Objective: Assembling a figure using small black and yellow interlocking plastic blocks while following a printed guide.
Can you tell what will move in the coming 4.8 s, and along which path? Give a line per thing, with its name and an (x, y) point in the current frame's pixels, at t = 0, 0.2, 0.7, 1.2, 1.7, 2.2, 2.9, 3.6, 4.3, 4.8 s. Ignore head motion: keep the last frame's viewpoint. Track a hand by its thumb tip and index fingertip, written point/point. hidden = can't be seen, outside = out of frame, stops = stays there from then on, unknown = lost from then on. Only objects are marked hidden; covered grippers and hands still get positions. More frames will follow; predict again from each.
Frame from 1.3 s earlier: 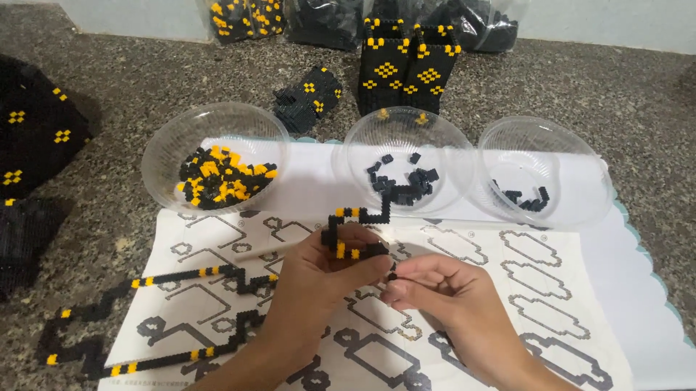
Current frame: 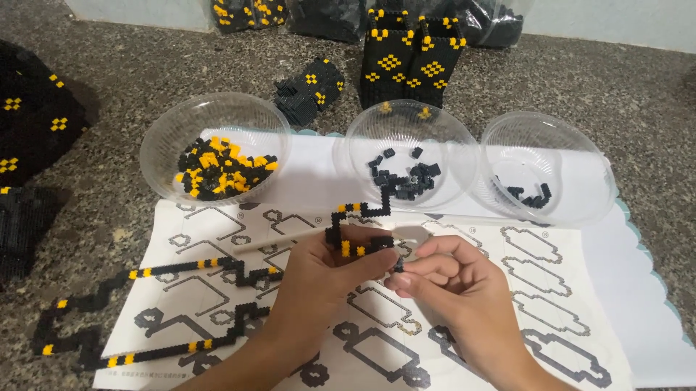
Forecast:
small black and yellow block frame: (352, 228) (353, 228) (353, 229) (353, 228) (354, 228) (359, 231) (375, 235) (371, 277) (401, 280) (401, 270)
small white plastic hammer: (266, 243) (266, 243) (266, 243) (266, 243) (266, 243) (266, 243) (302, 234) (334, 225) (362, 220) (401, 302)
left hand: (392, 255)/(387, 241) (393, 256)/(386, 241) (393, 256)/(386, 241) (394, 256)/(388, 240) (396, 255)/(390, 239) (400, 258)/(394, 242) (361, 265)/(364, 221) (308, 228)/(318, 216) (337, 232)/(346, 229) (381, 299)/(376, 306)
right hand: (403, 279)/(414, 257) (403, 280)/(413, 258) (403, 279)/(412, 258) (403, 281)/(413, 260) (405, 280)/(417, 262) (408, 281)/(421, 259) (420, 281)/(417, 254) (403, 331)/(406, 304) (410, 329)/(404, 296) (417, 308)/(404, 291)

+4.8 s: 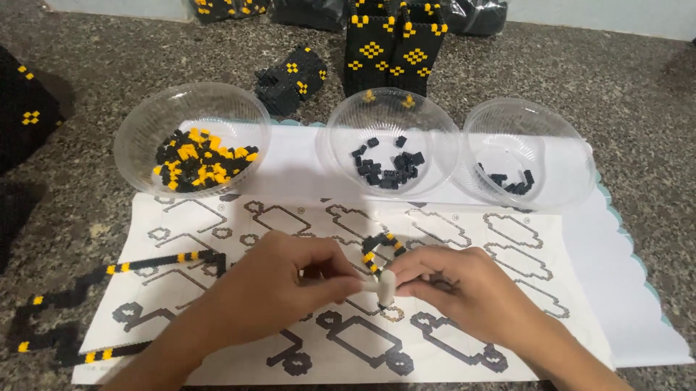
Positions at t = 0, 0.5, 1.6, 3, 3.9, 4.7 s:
small black and yellow block frame: (380, 256) (380, 258) (389, 260) (373, 273) (387, 274) (313, 180)
small white plastic hammer: (376, 287) (387, 285) (352, 225) (350, 224) (306, 217) hidden
left hand: (359, 285)/(354, 292) (369, 290)/(361, 297) (335, 234)/(337, 232) (337, 235)/(335, 239) (288, 219)/(288, 209) (298, 194)/(305, 180)
right hand: (396, 293)/(383, 277) (399, 290)/(386, 273) (435, 275)/(436, 257) (422, 266)/(420, 254) (444, 246)/(437, 217) (447, 261)/(450, 253)

